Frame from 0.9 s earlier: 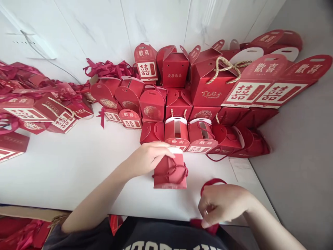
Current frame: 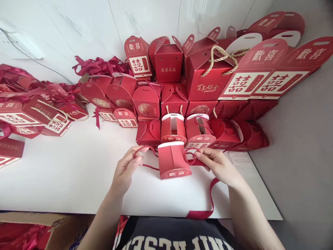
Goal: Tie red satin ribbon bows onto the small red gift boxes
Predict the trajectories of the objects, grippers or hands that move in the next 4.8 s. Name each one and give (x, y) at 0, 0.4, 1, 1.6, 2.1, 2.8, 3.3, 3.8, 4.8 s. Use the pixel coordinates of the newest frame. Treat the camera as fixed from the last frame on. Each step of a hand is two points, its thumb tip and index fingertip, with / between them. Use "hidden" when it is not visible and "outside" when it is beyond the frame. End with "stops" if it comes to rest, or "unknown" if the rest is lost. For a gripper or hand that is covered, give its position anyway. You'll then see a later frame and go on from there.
small red gift box with cord handles: (173, 160) (173, 161) (173, 166) (170, 166) (170, 161) (166, 160) (170, 160) (171, 160) (167, 160)
red satin ribbon: (211, 203) (211, 203) (211, 203) (211, 203) (211, 203) (217, 191) (219, 184) (219, 184) (206, 182)
left hand: (140, 157)/(146, 159) (137, 159)/(137, 153) (168, 174)/(178, 169) (164, 191)/(164, 166) (167, 180)/(165, 153) (168, 181)/(168, 155) (170, 165)/(176, 152) (170, 166)/(176, 153) (158, 157)/(156, 145)
right hand: (196, 153)/(200, 162) (206, 163)/(205, 164) (182, 169)/(184, 165) (183, 164)/(180, 151) (182, 169)/(179, 170) (181, 159)/(187, 156) (192, 160)/(199, 174) (189, 163)/(190, 173) (178, 153)/(173, 157)

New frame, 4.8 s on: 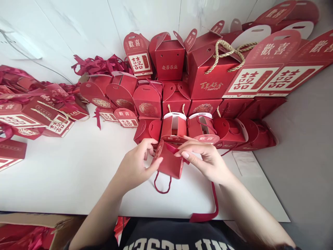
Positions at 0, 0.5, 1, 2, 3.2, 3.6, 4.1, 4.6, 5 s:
small red gift box with cord handles: (169, 160) (168, 161) (169, 162) (172, 162) (171, 162) (173, 162) (177, 162) (177, 167) (175, 164)
red satin ribbon: (214, 189) (212, 190) (212, 192) (181, 161) (181, 161) (178, 159) (171, 161) (176, 154) (185, 137)
left hand: (161, 158)/(158, 145) (155, 155)/(155, 151) (152, 148)/(149, 157) (158, 153)/(151, 162) (159, 157)/(151, 165) (168, 165)/(161, 165) (168, 162)/(159, 172) (178, 149)/(172, 159) (177, 136)/(181, 135)
right hand: (181, 155)/(175, 159) (168, 153)/(167, 164) (170, 155)/(166, 158) (187, 158)/(195, 168) (191, 156)/(187, 152) (178, 160)/(182, 163) (177, 157)/(188, 166) (176, 144)/(191, 151) (185, 123)/(204, 128)

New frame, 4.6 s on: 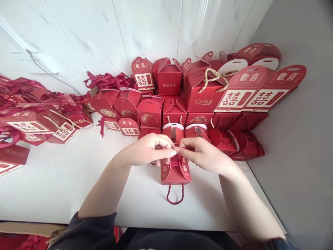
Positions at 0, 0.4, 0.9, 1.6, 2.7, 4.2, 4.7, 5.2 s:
red satin ribbon: (174, 158) (180, 142) (182, 123) (182, 126) (186, 126) (191, 132) (189, 127) (190, 128)
left hand: (177, 154)/(171, 163) (175, 142)/(178, 141) (184, 120)/(181, 112) (187, 115)/(183, 115) (193, 117)/(190, 120) (184, 180)/(191, 159) (175, 167)/(183, 163) (177, 173)/(180, 165)
right hand: (175, 150)/(188, 157) (182, 131)/(197, 136) (189, 113)/(190, 112) (190, 114)/(190, 115) (198, 110)/(195, 114) (197, 124)/(195, 131) (193, 124)/(195, 127) (194, 118)/(197, 126)

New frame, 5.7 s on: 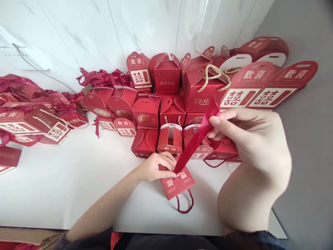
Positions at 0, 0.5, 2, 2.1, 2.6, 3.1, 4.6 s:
small red gift box with cord handles: (177, 179) (176, 181) (172, 183) (173, 180) (177, 180) (174, 185) (172, 181)
red satin ribbon: (197, 141) (174, 141) (182, 173) (177, 172) (174, 174) (169, 175) (172, 172)
right hand: (210, 122)/(210, 126) (192, 135)/(190, 121) (176, 187)/(185, 189) (166, 194)/(166, 198) (138, 195)/(138, 204) (176, 179)/(174, 176) (180, 187)/(175, 186)

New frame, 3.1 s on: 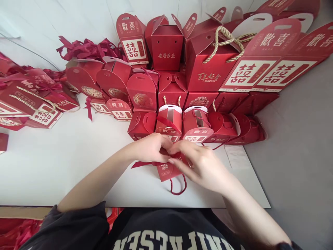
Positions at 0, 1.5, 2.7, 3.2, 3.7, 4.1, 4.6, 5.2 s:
small red gift box with cord handles: (171, 165) (169, 162) (171, 159) (171, 159) (172, 159) (172, 159) (173, 162) (175, 163)
red satin ribbon: (166, 156) (169, 154) (172, 158) (172, 158) (175, 159) (177, 159) (182, 159) (182, 160)
left hand: (172, 161)/(171, 162) (171, 160)/(174, 160) (169, 151)/(170, 152) (170, 152)/(171, 154) (171, 154)/(171, 155) (170, 155)/(170, 156) (171, 157)/(172, 158) (171, 158)/(172, 159)
right hand: (173, 160)/(171, 157) (177, 168)/(172, 167) (179, 151)/(174, 151) (181, 153)/(177, 149) (183, 154)/(177, 146) (184, 158)/(178, 146) (200, 164)/(198, 158) (194, 151)/(188, 153)

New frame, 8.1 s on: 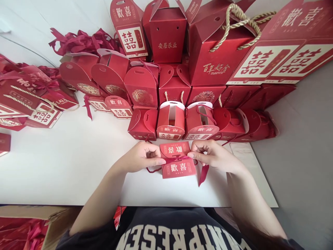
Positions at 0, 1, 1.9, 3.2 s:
left hand: (166, 163)/(156, 166) (171, 165)/(174, 162) (168, 156)/(171, 157) (169, 175)/(167, 176)
right hand: (188, 155)/(200, 160) (187, 153)/(197, 158) (194, 162)/(190, 165) (185, 153)/(191, 157)

